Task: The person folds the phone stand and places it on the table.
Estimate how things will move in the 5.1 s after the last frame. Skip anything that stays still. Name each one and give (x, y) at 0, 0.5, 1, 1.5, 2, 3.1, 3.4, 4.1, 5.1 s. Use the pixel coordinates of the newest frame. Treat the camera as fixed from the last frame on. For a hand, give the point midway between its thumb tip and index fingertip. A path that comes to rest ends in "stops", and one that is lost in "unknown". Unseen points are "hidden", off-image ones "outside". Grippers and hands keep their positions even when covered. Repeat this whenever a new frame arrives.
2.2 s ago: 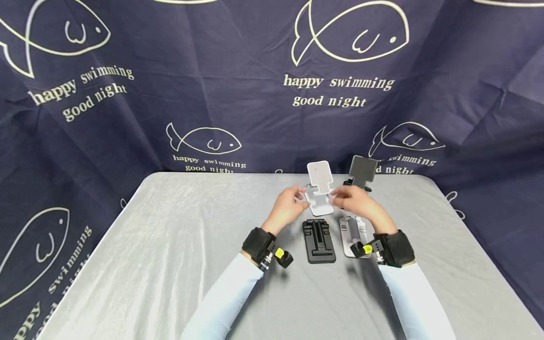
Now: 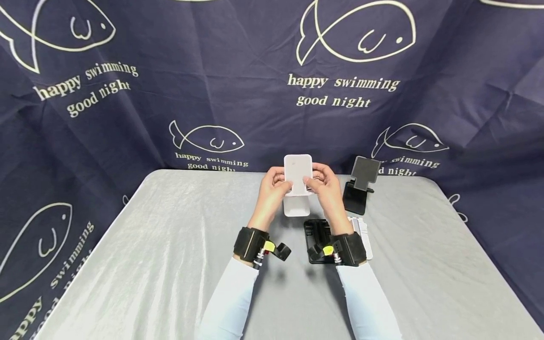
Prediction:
white folding phone stand: (298, 185) (293, 194) (293, 193) (290, 194) (288, 195) (286, 195) (287, 196) (288, 199) (289, 201)
left hand: (288, 177) (282, 186) (279, 182) (258, 180) (279, 189) (277, 189) (279, 189) stops
right hand: (305, 172) (299, 181) (300, 180) (298, 180) (295, 181) (295, 174) (281, 186) stops

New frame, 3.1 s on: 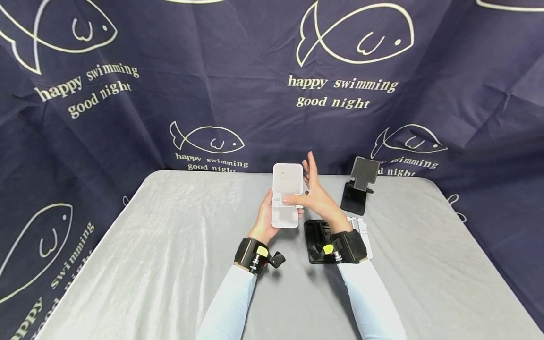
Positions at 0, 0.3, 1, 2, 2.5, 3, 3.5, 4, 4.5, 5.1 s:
white folding phone stand: (286, 195) (287, 196) (288, 199) (289, 201) (289, 202) (290, 204) (289, 206) (282, 208) stops
right hand: (295, 174) (282, 186) (283, 188) (283, 185) (297, 158) (278, 171) (281, 184) (276, 200) (270, 213) (268, 219)

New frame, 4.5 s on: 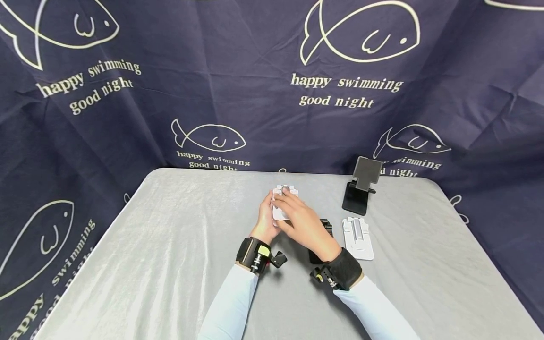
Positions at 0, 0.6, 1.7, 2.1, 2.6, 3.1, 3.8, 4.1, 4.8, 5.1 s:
white folding phone stand: (285, 205) (286, 206) (289, 206) (293, 206) (299, 205) (299, 218) (294, 235) (294, 237) stops
left hand: (277, 190) (279, 191) (278, 190) (278, 191) (287, 197) (286, 214) (282, 228) (281, 230) stops
right hand: (272, 212) (270, 218) (295, 193) (295, 195) (299, 193) (298, 208) (294, 225) (294, 227) (296, 236) (296, 235)

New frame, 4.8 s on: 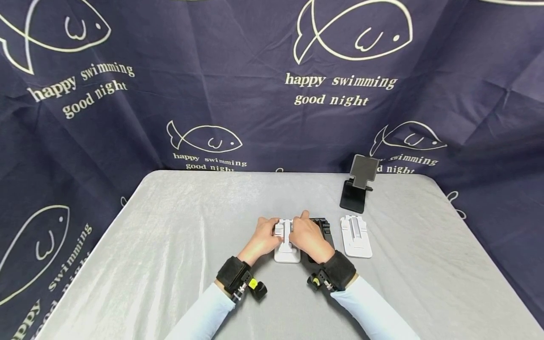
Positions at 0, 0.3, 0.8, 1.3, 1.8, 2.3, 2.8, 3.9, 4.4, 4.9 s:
black folding phone stand: (359, 184) (359, 184) (359, 184) (358, 185) (359, 184) (360, 184) (357, 185) (304, 183) (298, 188) (294, 185)
left hand: (277, 233) (277, 234) (298, 205) (333, 187) (344, 185) (352, 183) (349, 185) (290, 182) (280, 187) (266, 180)
right hand: (294, 235) (293, 234) (308, 213) (371, 177) (372, 174) (370, 174) (367, 174) (313, 171) (305, 175) (303, 174)

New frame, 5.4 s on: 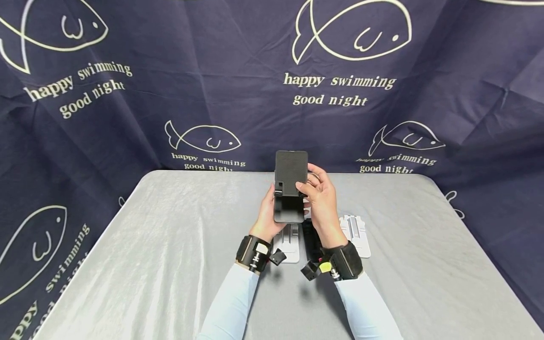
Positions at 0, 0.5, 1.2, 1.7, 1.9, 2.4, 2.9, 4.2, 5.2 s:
right hand: (298, 175) (298, 174) (299, 161) (281, 174) (282, 176) (280, 177) (281, 175) (291, 152) (278, 172)

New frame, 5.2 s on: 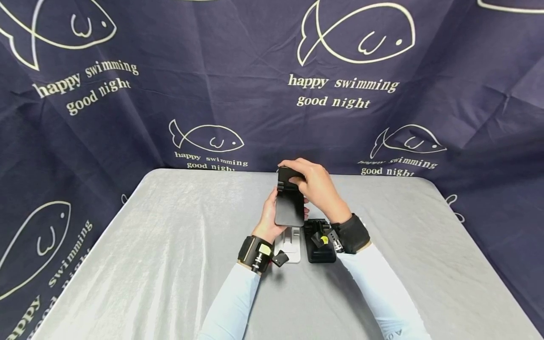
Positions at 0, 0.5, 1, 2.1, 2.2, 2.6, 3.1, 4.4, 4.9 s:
black folding phone stand: (291, 196) (286, 202) (284, 203) (285, 202) (285, 203) (286, 201) (289, 201) (263, 206) (255, 223)
left hand: (284, 188) (279, 187) (277, 186) (278, 188) (278, 188) (278, 185) (279, 187) (251, 201) (244, 218)
right hand: (281, 172) (279, 178) (278, 198) (277, 216) (276, 216) (293, 184) (297, 184) (267, 192) (261, 211)

